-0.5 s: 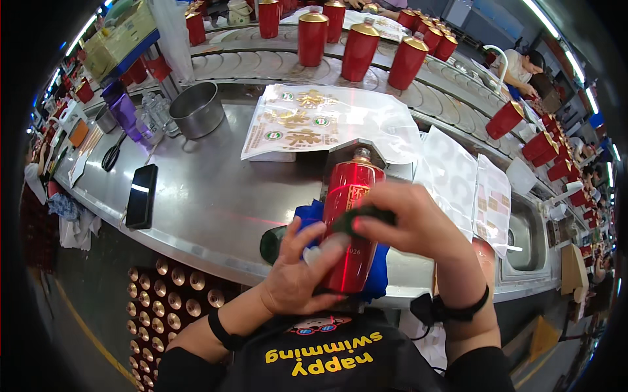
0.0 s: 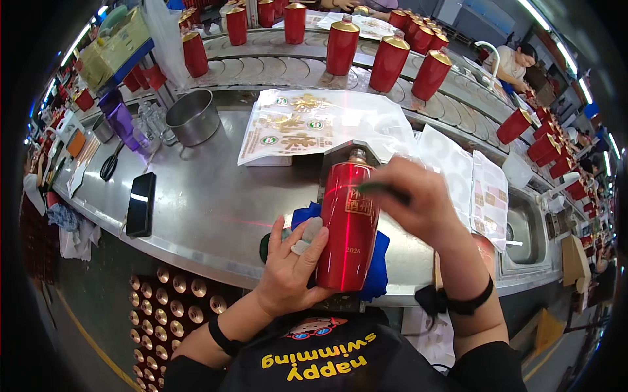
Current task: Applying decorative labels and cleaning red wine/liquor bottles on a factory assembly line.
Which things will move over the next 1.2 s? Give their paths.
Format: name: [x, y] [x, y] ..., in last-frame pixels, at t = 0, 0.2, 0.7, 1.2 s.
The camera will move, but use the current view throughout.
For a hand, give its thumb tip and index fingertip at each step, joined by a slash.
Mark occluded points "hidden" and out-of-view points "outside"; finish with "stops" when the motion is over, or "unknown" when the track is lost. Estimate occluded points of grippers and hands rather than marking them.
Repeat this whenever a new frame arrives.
dark green wiping cloth: [381, 191] [369, 214] [356, 184] [478, 104]
small grey-white scraper: [307, 236] [306, 236] [320, 240] hidden
left hand: [339, 286]/[326, 228] [338, 287]/[324, 230] [344, 294]/[344, 240] [352, 151]/[361, 172]
right hand: [373, 203]/[374, 189] [378, 231]/[377, 215] [364, 196]/[370, 186] [476, 107]/[474, 96]

